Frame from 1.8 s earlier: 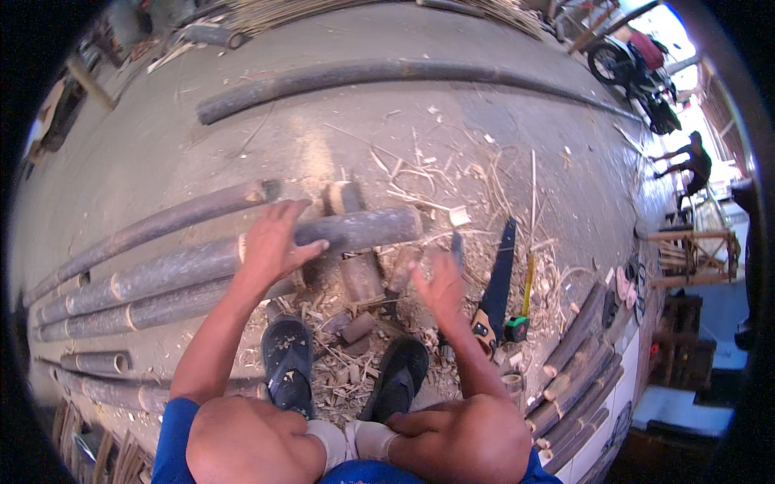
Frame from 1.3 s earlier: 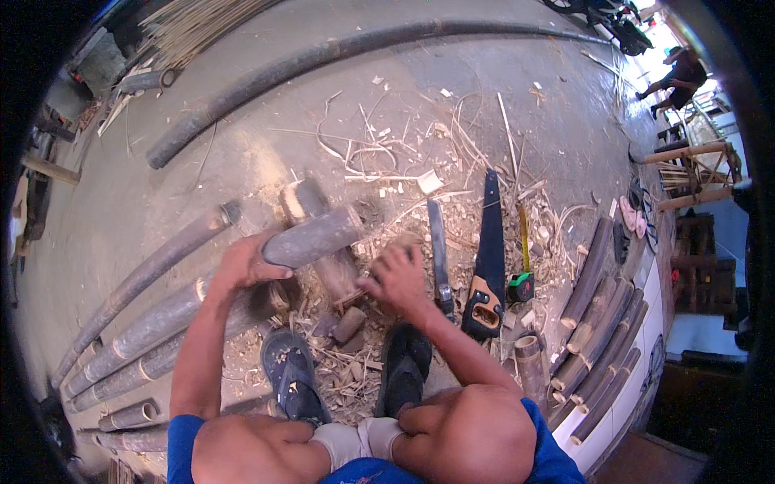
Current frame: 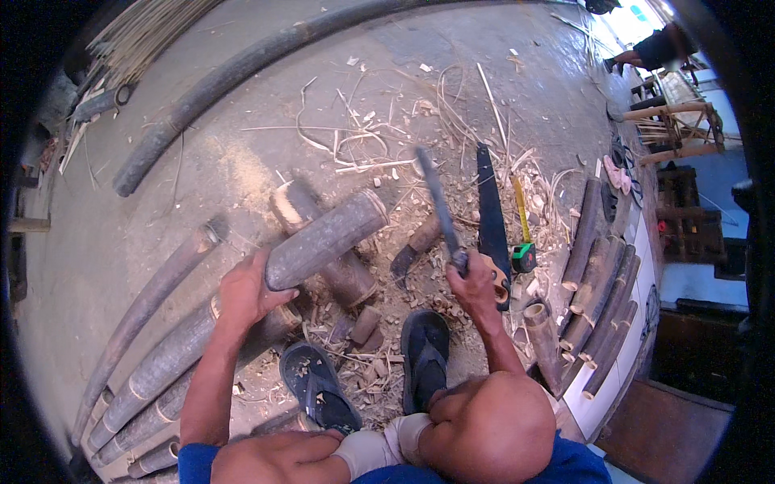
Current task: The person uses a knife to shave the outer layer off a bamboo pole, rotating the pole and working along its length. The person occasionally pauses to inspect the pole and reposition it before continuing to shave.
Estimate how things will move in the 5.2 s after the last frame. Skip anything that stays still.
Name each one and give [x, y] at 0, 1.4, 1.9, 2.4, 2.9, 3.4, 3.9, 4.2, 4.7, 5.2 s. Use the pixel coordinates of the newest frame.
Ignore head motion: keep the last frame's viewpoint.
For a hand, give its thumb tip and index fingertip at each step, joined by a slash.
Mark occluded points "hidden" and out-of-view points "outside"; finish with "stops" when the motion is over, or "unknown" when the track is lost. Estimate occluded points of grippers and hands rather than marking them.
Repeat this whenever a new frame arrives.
long steel knife: [443, 215] [371, 223] [357, 250] [434, 217] [391, 232] [420, 223] [392, 228] [432, 211] [386, 234] [423, 206]
right hand: [449, 264]/[461, 263] [390, 259]/[405, 273] [383, 274]/[406, 276] [412, 236]/[420, 256] [392, 253]/[410, 261] [395, 243]/[409, 257] [388, 254]/[403, 263] [403, 235]/[415, 251] [384, 257]/[403, 265] [404, 236]/[415, 253]

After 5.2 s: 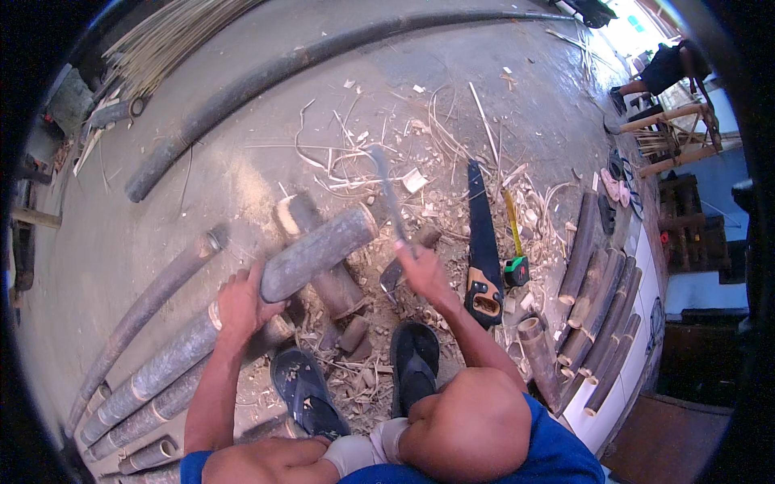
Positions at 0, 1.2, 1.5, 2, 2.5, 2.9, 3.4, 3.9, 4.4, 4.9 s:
long steel knife: [395, 211] [377, 217] [355, 240] [397, 213] [355, 240] [374, 221] [354, 241] [386, 216] [378, 217] [377, 219]
right hand: [394, 249]/[406, 267] [388, 256]/[399, 275] [372, 272]/[395, 285] [394, 248]/[404, 271] [382, 259]/[397, 277] [376, 266]/[395, 283] [375, 267]/[396, 278] [391, 252]/[406, 274] [385, 258]/[400, 274] [385, 260]/[403, 279]

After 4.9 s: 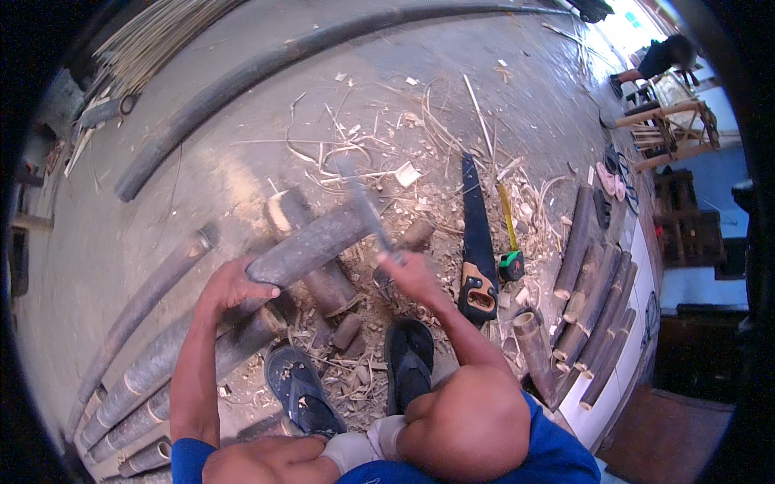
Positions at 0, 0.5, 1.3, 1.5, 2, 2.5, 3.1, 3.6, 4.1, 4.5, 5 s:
thick dark bamboo pole: [205, 307] [216, 306] [207, 315] stops
long steel knife: [369, 214] [419, 210] [342, 231] [312, 240] [290, 249] [312, 233] [311, 232] [279, 240] [311, 230] [314, 229] [327, 225]
left hand: [273, 296]/[265, 261] [289, 296]/[269, 249] [277, 306]/[262, 264] [279, 307]/[261, 271] [279, 308]/[261, 270] [280, 304]/[262, 268] [281, 306]/[261, 268] [282, 305]/[258, 265] [281, 307]/[257, 264] [281, 306]/[258, 262] [289, 300]/[263, 266]
right hand: [378, 255]/[396, 275] [408, 242]/[414, 258] [365, 273]/[377, 268] [352, 276]/[362, 270] [335, 272]/[348, 261] [342, 271]/[354, 262] [340, 267]/[353, 258] [330, 273]/[342, 265] [348, 267]/[363, 258] stops

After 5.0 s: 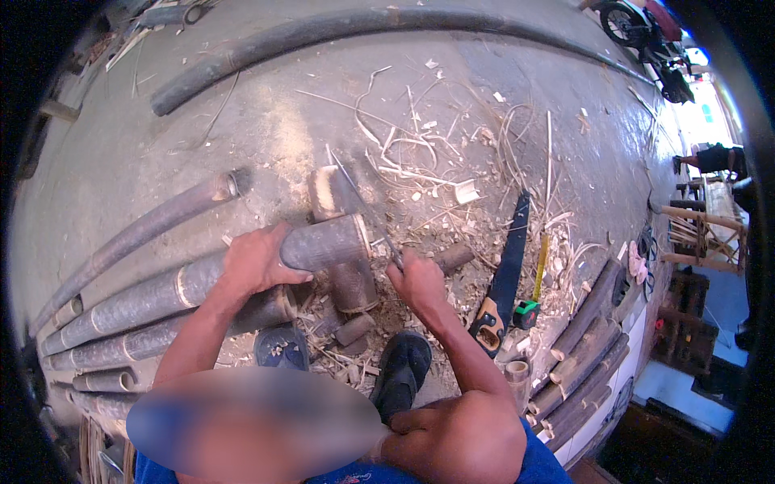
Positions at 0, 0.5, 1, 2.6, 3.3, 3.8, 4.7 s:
long steel knife: [371, 214] [318, 212] [349, 212] [325, 224] [317, 213] [359, 216] [346, 213]
right hand: [381, 264]/[397, 261] [363, 274]/[378, 266] [377, 266]/[392, 261] [369, 274]/[385, 266] [369, 267]/[384, 256] [382, 262]/[399, 257] [376, 262]/[390, 252]

